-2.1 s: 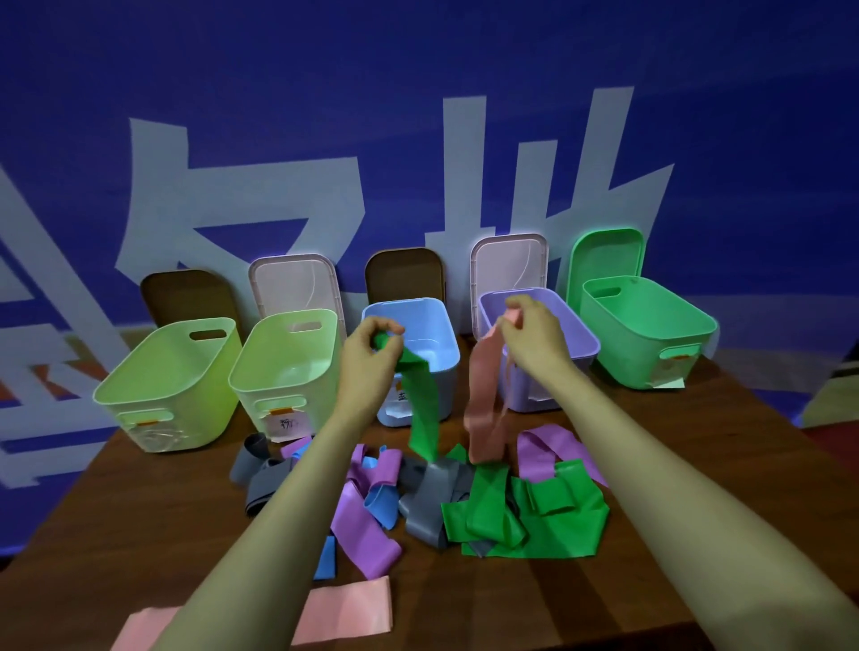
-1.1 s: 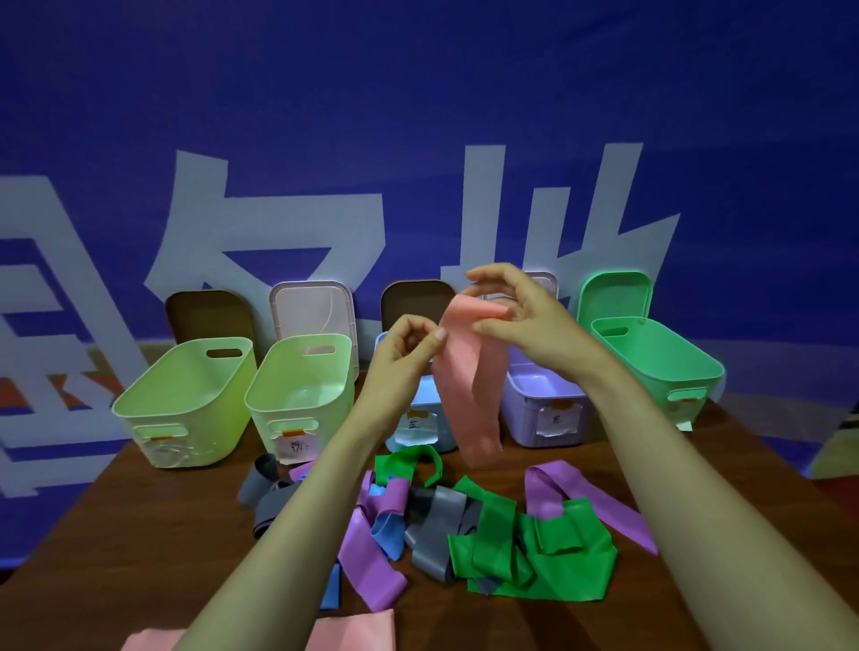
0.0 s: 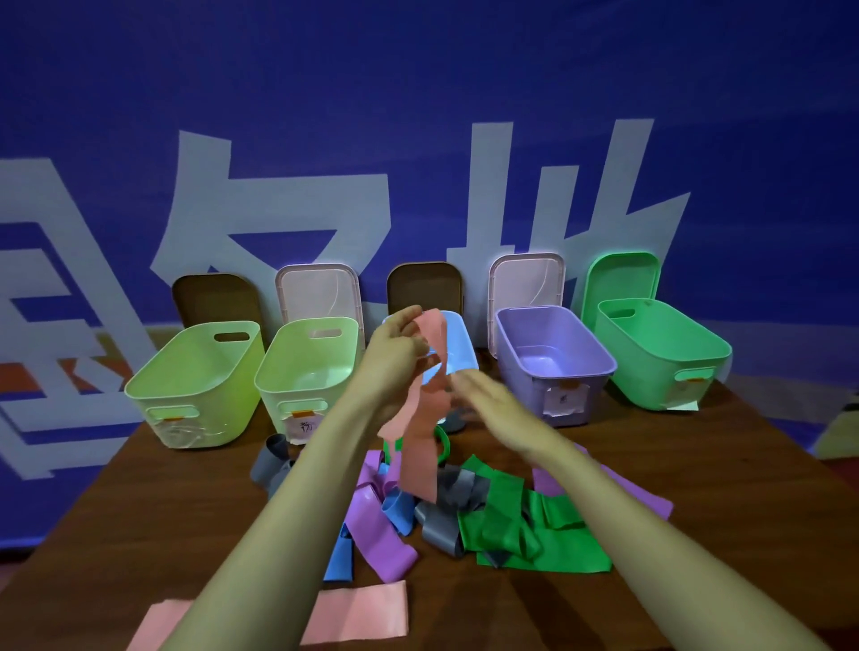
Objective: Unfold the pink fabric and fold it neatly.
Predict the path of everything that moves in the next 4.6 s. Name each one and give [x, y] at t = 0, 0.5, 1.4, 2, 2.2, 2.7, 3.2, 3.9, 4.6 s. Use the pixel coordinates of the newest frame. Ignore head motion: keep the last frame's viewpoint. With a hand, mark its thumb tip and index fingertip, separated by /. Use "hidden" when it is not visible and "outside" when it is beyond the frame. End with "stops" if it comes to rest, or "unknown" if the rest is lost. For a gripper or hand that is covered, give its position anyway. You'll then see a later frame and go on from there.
pink fabric band: [421, 405] [438, 409] [448, 462] [434, 415] [459, 411] [437, 439] [446, 410] [444, 400] [382, 489]
left hand: [420, 352]/[423, 312] [399, 353]/[389, 361] [430, 367]/[441, 374] [378, 348]/[376, 349] [395, 361]/[393, 353] [441, 371]/[443, 368] [440, 343]/[426, 333] [424, 447]/[418, 448] [301, 506]/[286, 501]
right hand: [444, 383]/[437, 390] [439, 397]/[461, 357] [433, 354]/[439, 373] [472, 421]/[487, 429] [491, 396]/[500, 407] [443, 376]/[446, 375] [445, 319]/[444, 321] [495, 302]/[491, 303] [495, 464]/[482, 432]

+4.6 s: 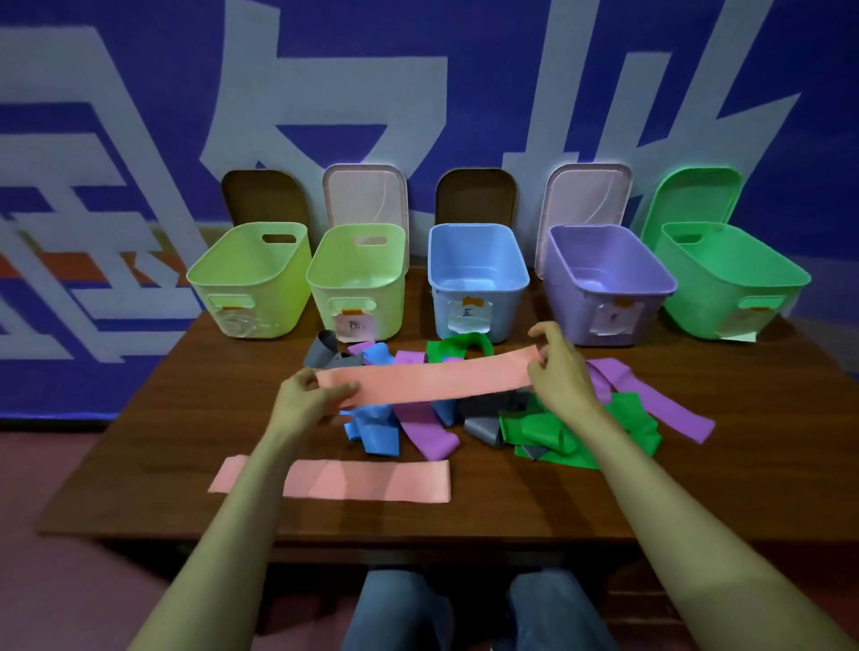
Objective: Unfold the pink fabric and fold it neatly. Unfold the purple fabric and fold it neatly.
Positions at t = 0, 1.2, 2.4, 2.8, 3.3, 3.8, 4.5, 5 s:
pink fabric band: [429, 381] [342, 481] [331, 481] [315, 481] stops
purple fabric band: [642, 391] [642, 391] [642, 391] [642, 391] [642, 391] [642, 391] [618, 358] [562, 315]
gray fabric bands: [486, 413] [486, 413] [486, 413] [486, 413] [486, 413] [492, 393] [491, 392] [436, 333]
left hand: [355, 387]/[342, 383] [234, 459]/[224, 472] [328, 473]/[333, 458] [383, 472]/[381, 456] [522, 419]/[516, 401] [555, 431]/[529, 401] [552, 432]/[535, 404] [454, 358]/[445, 332]
right hand: [543, 366]/[531, 337] [439, 483]/[445, 471] [427, 489]/[427, 473] [431, 477]/[420, 457] [549, 424]/[564, 399] [575, 403]/[578, 396] [551, 356]/[543, 353] [552, 285]/[539, 282]

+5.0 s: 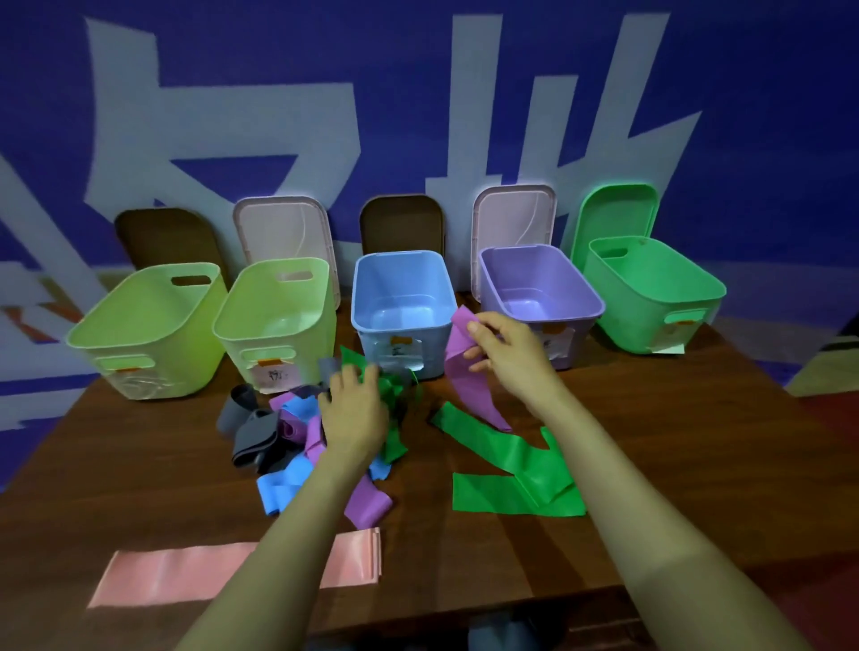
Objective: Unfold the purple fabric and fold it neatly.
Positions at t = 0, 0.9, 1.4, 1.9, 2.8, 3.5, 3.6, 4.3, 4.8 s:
purple fabric band: [470, 372] [470, 452] [422, 479] [423, 415] [429, 300] [447, 348] [450, 350] [498, 404] [539, 496]
bunch of green fabric bands: [523, 472] [520, 480] [412, 360] [405, 407] stops
gray fabric bands: [352, 387] [333, 402] stops
left hand: [380, 406]/[370, 377] [449, 414]/[445, 427] [422, 432]/[413, 452] [414, 353]/[417, 358] [418, 326]/[429, 333] [453, 349]/[435, 295] [464, 354]/[458, 321] [444, 428]/[415, 419] [474, 497]/[468, 490]
right hand: [471, 324]/[458, 322] [534, 482]/[541, 451] [413, 360]/[412, 332] [421, 352]/[414, 348] [443, 143]/[443, 137] [465, 262]/[434, 236] [470, 257]/[447, 232] [602, 352]/[574, 326] [635, 463]/[627, 441]

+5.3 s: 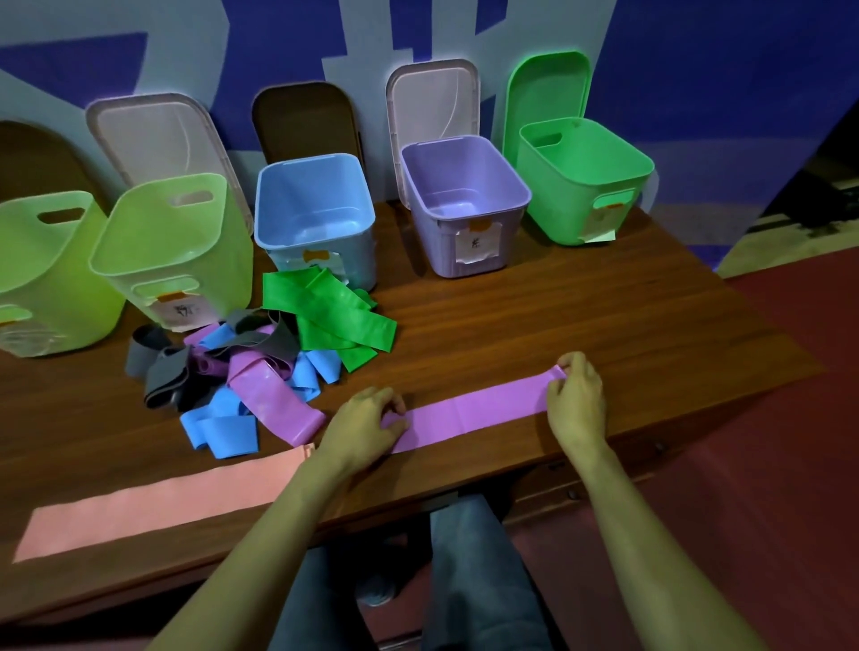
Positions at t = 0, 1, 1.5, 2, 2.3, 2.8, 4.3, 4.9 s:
purple fabric band: [472, 411] [453, 418] stops
purple fabric band: [272, 396] [272, 396] [272, 396] [230, 359] [216, 284] [239, 197] [335, 327] [300, 332]
purple fabric band: hidden hidden hidden hidden [232, 326] [288, 272] [309, 346] [354, 332]
gray fabric bands: [263, 336] [263, 336] [263, 336] [263, 336] [292, 328] [207, 366] stops
blue fabric bands: [221, 424] [221, 424] [221, 424] [231, 407] [231, 394] [232, 403] stops
left hand: [405, 420]/[402, 413] [346, 411]/[349, 405] [240, 438]/[242, 405] [247, 420]/[234, 402] [245, 363]/[228, 341] [259, 247]/[256, 251] [325, 301]/[302, 285] [277, 295]/[273, 296]
right hand: [563, 386]/[561, 367] [385, 399]/[384, 386] [292, 419]/[305, 382] [265, 336]/[259, 334] [241, 251]/[237, 235] [257, 157]/[225, 120] [327, 254]/[326, 258] [345, 272]/[334, 264]

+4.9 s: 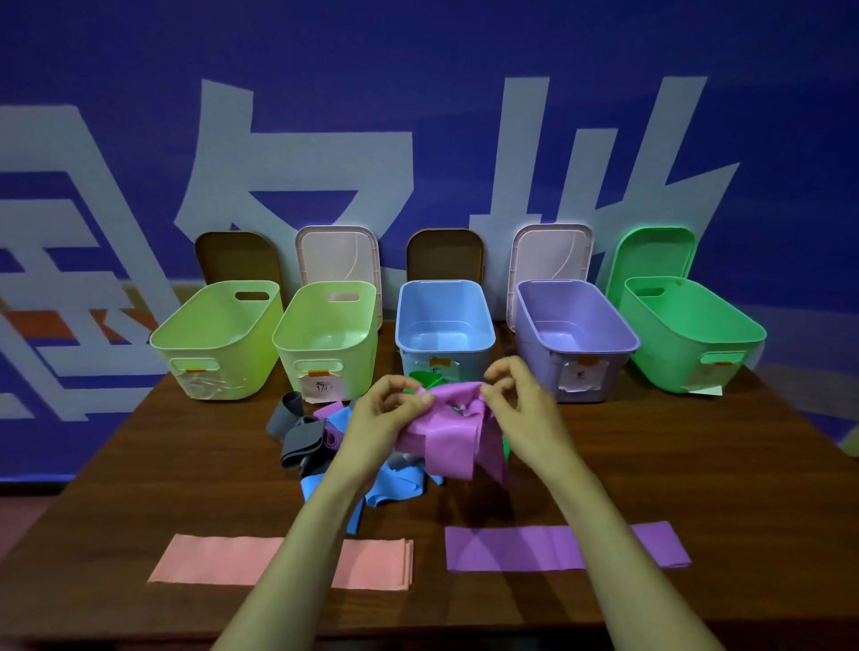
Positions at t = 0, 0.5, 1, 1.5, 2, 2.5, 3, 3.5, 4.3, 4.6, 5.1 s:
purple fabric band: [450, 432] [448, 459] [441, 423] [433, 451] [454, 430] [417, 419] [403, 396] [376, 397] [393, 413] [426, 414] [476, 393]
purple fabric band: [486, 440] [483, 435] [464, 436] [459, 422] [490, 461] [480, 409] [454, 418] [460, 412] [534, 434] stops
left hand: [431, 396]/[426, 396] [456, 415]/[428, 412] [414, 399]/[404, 411] [442, 403]/[429, 403] [446, 414]/[429, 412] [402, 386]/[387, 398] [401, 381]/[397, 372] [336, 365]/[343, 357] [396, 350]/[390, 333] [408, 353]/[413, 351] [457, 344]/[460, 304]
right hand: [485, 387]/[478, 378] [459, 392]/[463, 397] [481, 383]/[479, 388] [460, 406]/[437, 375] [484, 376]/[481, 382] [516, 384]/[507, 389] [444, 417]/[460, 418] [456, 398]/[478, 386] [399, 405]/[395, 376] [465, 371]/[453, 356] [499, 351]/[492, 348]

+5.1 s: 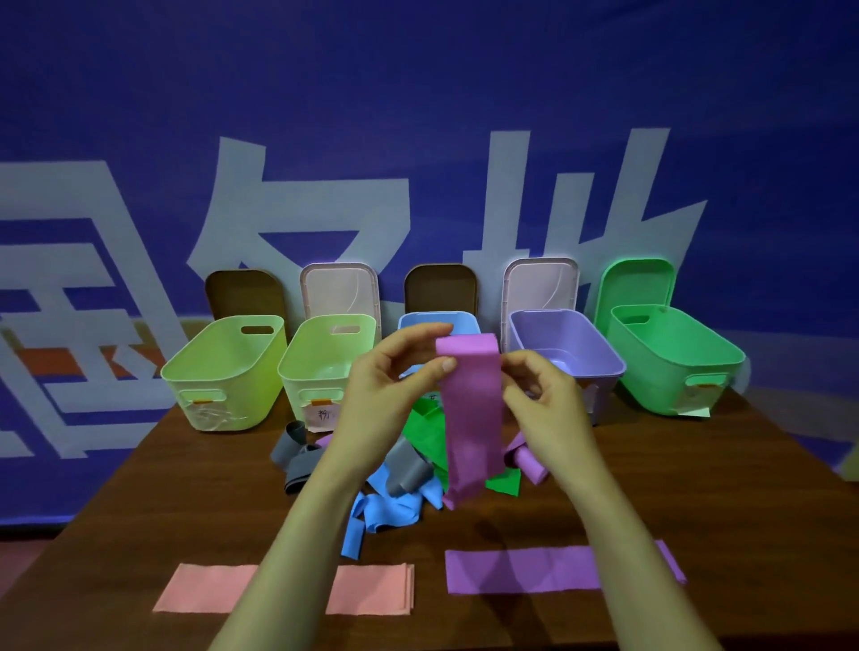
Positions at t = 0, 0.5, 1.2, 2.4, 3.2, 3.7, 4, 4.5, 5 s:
purple fabric band: [471, 409] [440, 509] [502, 499] [500, 446] [532, 505] [554, 549] [558, 562] [557, 568] [554, 568]
left hand: [452, 365]/[454, 329] [457, 368]/[460, 369] [509, 513]/[500, 484] [491, 492]/[500, 482] [473, 521]/[454, 524] [466, 546]/[455, 545] [469, 551]/[460, 555] stops
right hand: [491, 372]/[485, 369] [480, 377]/[479, 376] [562, 348]/[550, 352] [514, 343]/[503, 341] [645, 462]/[631, 448] [665, 517]/[672, 511] [665, 532]/[669, 525] [671, 554]/[668, 543] [663, 555]/[662, 554]

